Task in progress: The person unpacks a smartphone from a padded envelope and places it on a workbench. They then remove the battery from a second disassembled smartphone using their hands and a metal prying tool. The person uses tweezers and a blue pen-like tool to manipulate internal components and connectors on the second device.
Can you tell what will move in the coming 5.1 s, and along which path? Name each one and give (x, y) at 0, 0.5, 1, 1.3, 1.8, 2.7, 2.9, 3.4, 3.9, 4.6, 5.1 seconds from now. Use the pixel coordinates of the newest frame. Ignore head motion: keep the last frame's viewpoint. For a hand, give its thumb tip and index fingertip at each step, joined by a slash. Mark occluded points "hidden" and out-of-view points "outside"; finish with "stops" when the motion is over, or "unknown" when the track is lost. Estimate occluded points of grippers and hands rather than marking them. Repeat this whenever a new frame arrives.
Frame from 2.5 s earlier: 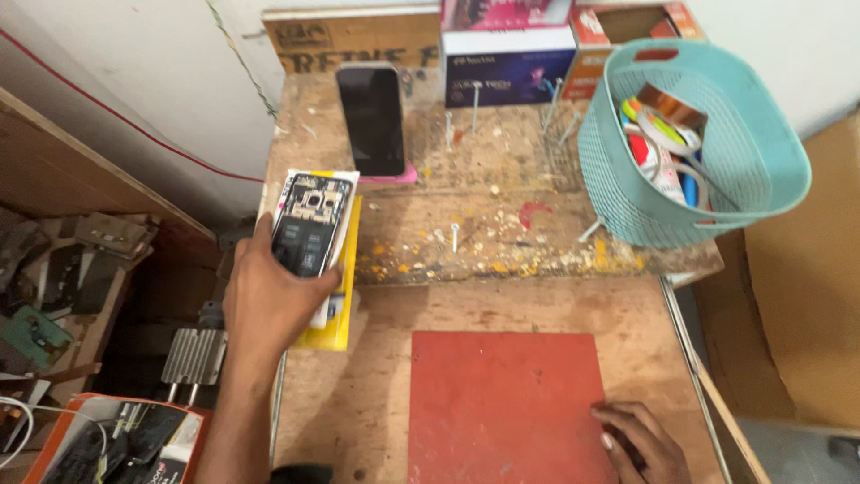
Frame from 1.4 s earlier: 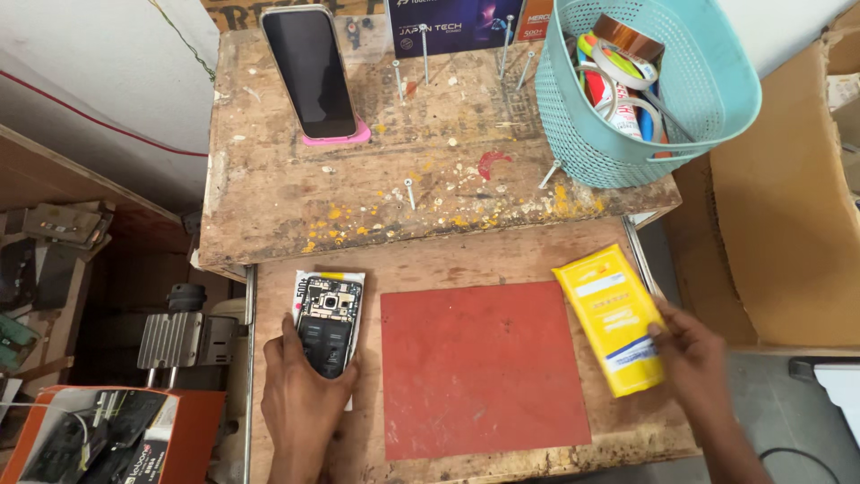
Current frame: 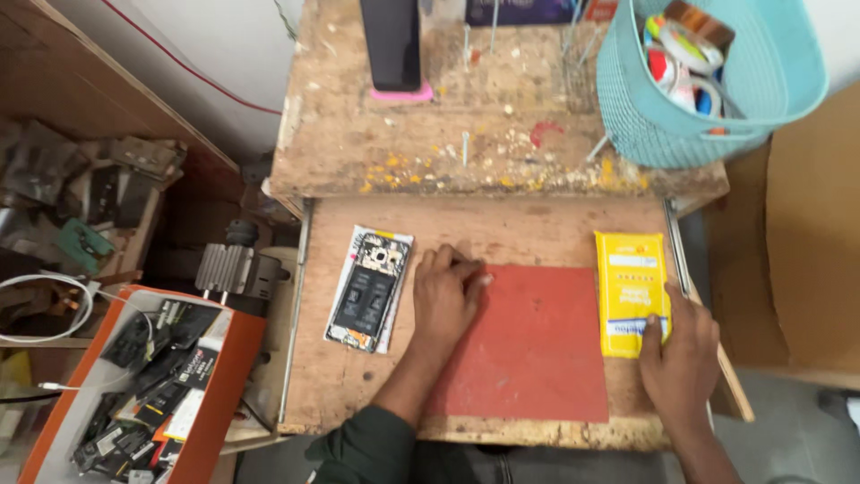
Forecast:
yellow padded envelope: (633, 294) (656, 347) (620, 309) (607, 314) (615, 310) (623, 297) (620, 309) (507, 373) (483, 367) (452, 356) (458, 376)
grey phone back cover: hidden hidden hidden hidden hidden hidden hidden hidden hidden (576, 345) (530, 319)
left hand: (483, 280)/(479, 269) (482, 341)/(476, 325) (467, 292)/(468, 286) (458, 278)/(459, 272) (450, 253)/(452, 237) (490, 310)/(475, 269) (494, 316)/(480, 274) (538, 418)/(536, 322) (510, 403)/(516, 321) (480, 396)/(476, 316) (477, 413)/(466, 340)
right hand: (651, 320)/(668, 288) (685, 383)/(702, 350) (643, 332)/(660, 299) (632, 339)/(646, 306) (638, 335)/(647, 303) (664, 335)/(697, 305) (672, 339)/(696, 306) (580, 342)/(570, 311) (554, 375)/(544, 364) (645, 352)/(637, 339) (579, 337)/(585, 310)

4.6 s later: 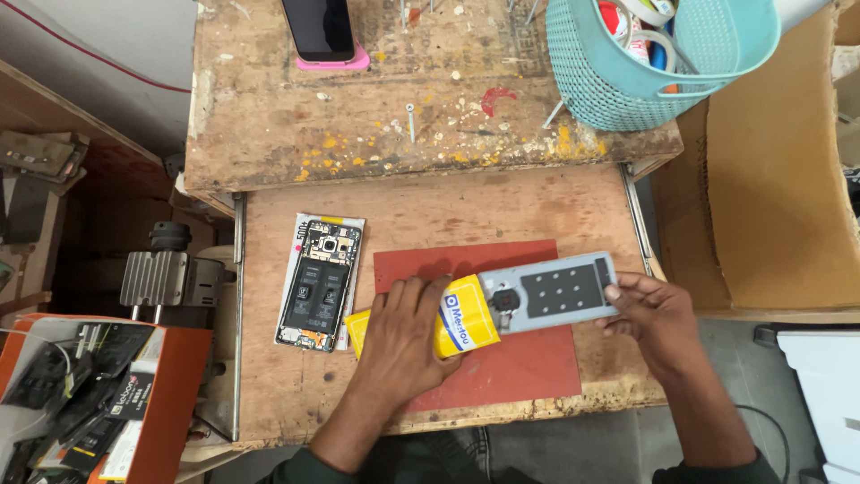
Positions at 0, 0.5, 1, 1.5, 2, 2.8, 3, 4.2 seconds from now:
yellow padded envelope: (425, 323) (432, 343) (438, 373) (463, 370) (460, 364) (432, 345) (432, 344) (435, 351)
grey phone back cover: (546, 294) (499, 275) (493, 278) stops
left hand: (458, 358)/(445, 278) (456, 376)/(438, 305) (467, 390)/(434, 332) (480, 388)/(488, 333) (486, 385)/(487, 320) (462, 370)/(412, 301) (460, 371)/(413, 299) (452, 369)/(416, 307)
right hand: (611, 292)/(602, 281) (548, 286)/(551, 259) (561, 315)/(555, 283) (494, 396)/(488, 375) (500, 390)/(495, 368) (536, 296)/(534, 269) (527, 293)/(525, 263) (531, 292)/(535, 273)

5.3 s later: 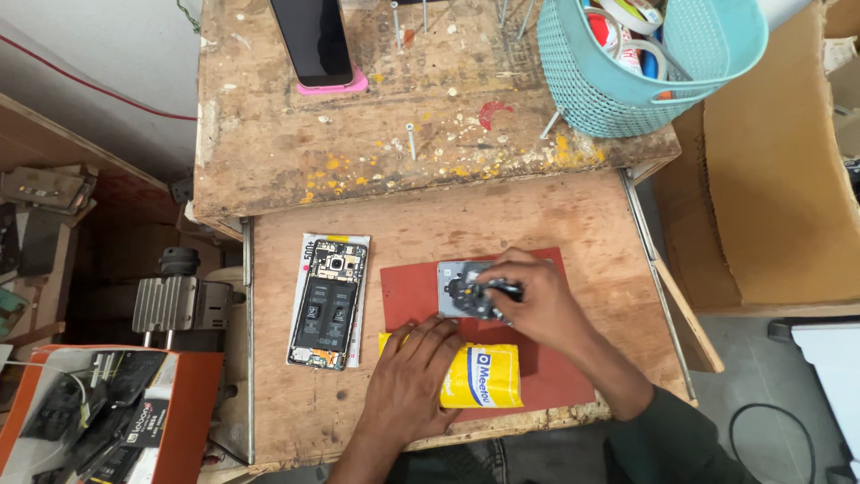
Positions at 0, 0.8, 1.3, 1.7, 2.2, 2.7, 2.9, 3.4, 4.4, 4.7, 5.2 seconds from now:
yellow padded envelope: (451, 372) (452, 371) (452, 372) (451, 374) (452, 374) (453, 375) (452, 373) (447, 364) (476, 367) (468, 360) (450, 375)
black motherboard cover with graphite sheet: (481, 292) (500, 286) (501, 284) (478, 286) (474, 288) (470, 289) (469, 289) (488, 286) stops
right hand: (491, 294)/(480, 281) (507, 286)/(498, 275) (509, 282)/(500, 268) (479, 284)/(465, 258) (475, 287)/(454, 262) (468, 303)/(450, 283) (468, 306)/(448, 283) (545, 319)/(537, 304) (531, 363)/(505, 342) (520, 361)/(505, 338) (494, 390)/(493, 372)

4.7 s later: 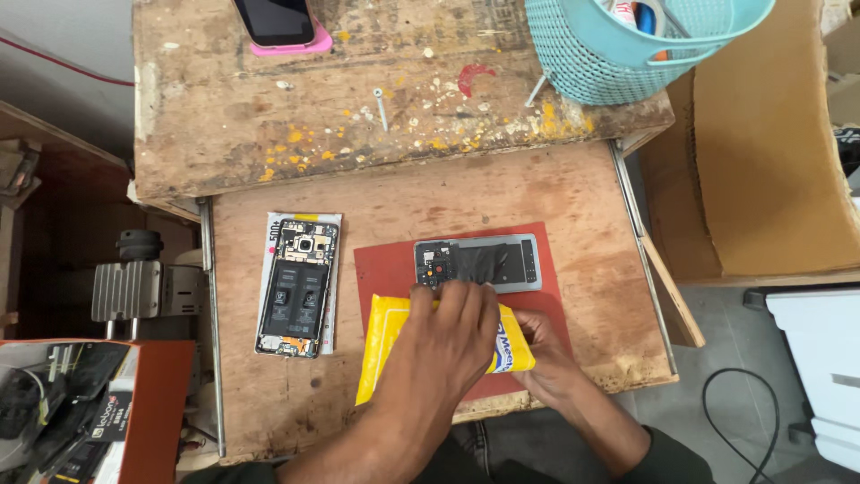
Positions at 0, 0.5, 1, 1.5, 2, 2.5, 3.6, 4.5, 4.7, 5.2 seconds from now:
yellow padded envelope: (443, 348) (425, 364) (379, 351) (396, 355) (398, 414) (433, 388) (428, 379) stops
black motherboard cover with graphite sheet: (469, 265) (469, 265) (469, 265) (469, 265) (469, 265) (469, 265) (463, 265) (447, 265) stops
small black and silver speaker module: hidden hidden (511, 315) (511, 277) (507, 276) (507, 276) (537, 255) (510, 250) stops
left hand: (442, 359)/(468, 286) (422, 373)/(452, 307) (392, 379)/(397, 291) (404, 396)/(401, 298) (424, 392)/(391, 345) (457, 441)/(447, 336) (476, 351)/(447, 274) (454, 273)/(439, 274) stops
right hand: (498, 343)/(484, 319) (472, 373)/(472, 355) (531, 323)/(524, 304) (520, 285)/(514, 264) (556, 315)/(544, 281) (550, 295)/(547, 273) (540, 271)/(541, 245) (524, 268)/(518, 247) (496, 281)/(494, 258) (533, 278)/(535, 258)

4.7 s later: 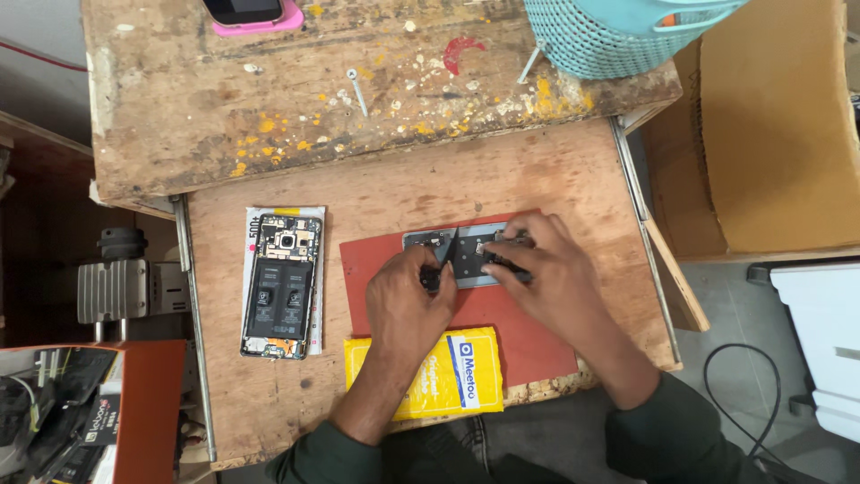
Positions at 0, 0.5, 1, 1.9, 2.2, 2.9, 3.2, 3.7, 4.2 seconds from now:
black motherboard cover with graphite sheet: (439, 255) (442, 255) (442, 255) (438, 252) (439, 253) (457, 255) stops
left hand: (448, 268)/(433, 269) (451, 267)/(437, 269) (450, 267)/(436, 271) (450, 270)/(436, 270) (450, 270)/(436, 270) (495, 307)/(475, 249) (496, 314)/(478, 250) (495, 315)/(473, 248) (494, 316)/(468, 251)
right hand: (495, 273)/(492, 250) (534, 269)/(536, 249) (530, 269)/(528, 246) (479, 273)/(478, 261) (483, 264)/(485, 251) (550, 260)/(544, 241) (534, 281)/(533, 256) (546, 268)/(545, 257) (549, 246)/(552, 239)

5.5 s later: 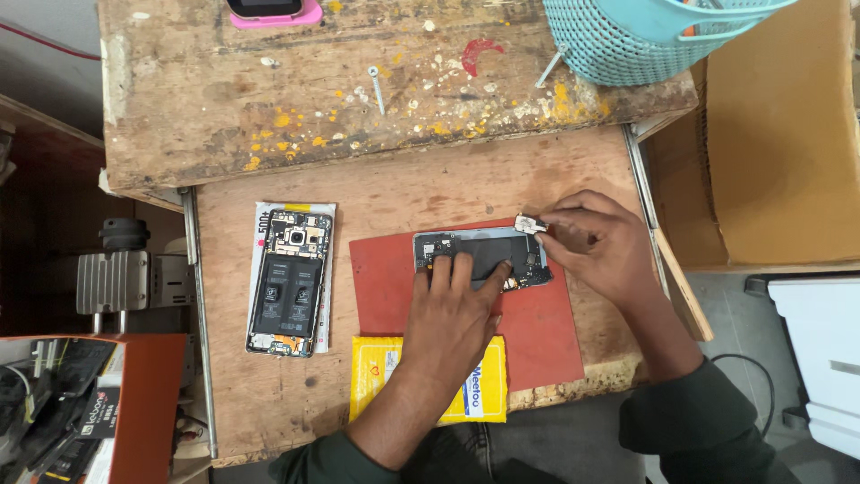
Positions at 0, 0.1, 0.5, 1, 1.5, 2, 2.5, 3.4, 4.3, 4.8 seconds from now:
opened smartphone with exposed battery: (289, 282) (289, 282) (289, 282) (289, 282) (289, 282) (289, 282) (289, 282) (297, 276) (296, 278) (335, 299)
flat white printed packet: (293, 277) (293, 277) (293, 277) (293, 277) (293, 277) (293, 277) (293, 277) (293, 277) (298, 281) (341, 312)
yellow padded envelope: (429, 379) (429, 379) (429, 379) (429, 379) (429, 379) (429, 379) (429, 379) (429, 379) (458, 341) (578, 269)
grey phone back cover: (481, 258) (481, 258) (481, 258) (481, 258) (481, 258) (481, 258) (475, 258) (467, 222) (448, 191) (448, 191)
black motherboard cover with graphite sheet: (468, 257) (467, 257) (468, 256) (466, 255) (466, 255) (463, 253) (461, 260) (450, 221) (432, 192) (432, 192)
small black and silver speaker module: (529, 226) (521, 234) (510, 242) (507, 241) (507, 241) (507, 241) (507, 241) (496, 208) (474, 175) (474, 175)
small black cover with copper contacts: (521, 280) (521, 280) (521, 280) (521, 280) (522, 280) (509, 260) (511, 268) (501, 236) (485, 200) (485, 200)
left hand: (497, 321)/(503, 262) (498, 321)/(502, 262) (498, 320)/(502, 265) (498, 318)/(502, 263) (498, 319)/(501, 258) (499, 317)/(477, 226) (403, 301)/(369, 250) (324, 300)/(252, 248) (317, 310)/(248, 238) (352, 353)/(280, 248)
right hand: (541, 238)/(541, 214) (531, 246)/(532, 219) (539, 257)/(538, 237) (540, 254)/(542, 242) (535, 293)/(537, 270) (526, 275)/(522, 254) (526, 299)/(523, 234) (496, 260)/(504, 190) (479, 354)/(491, 316) (459, 371)/(452, 318)

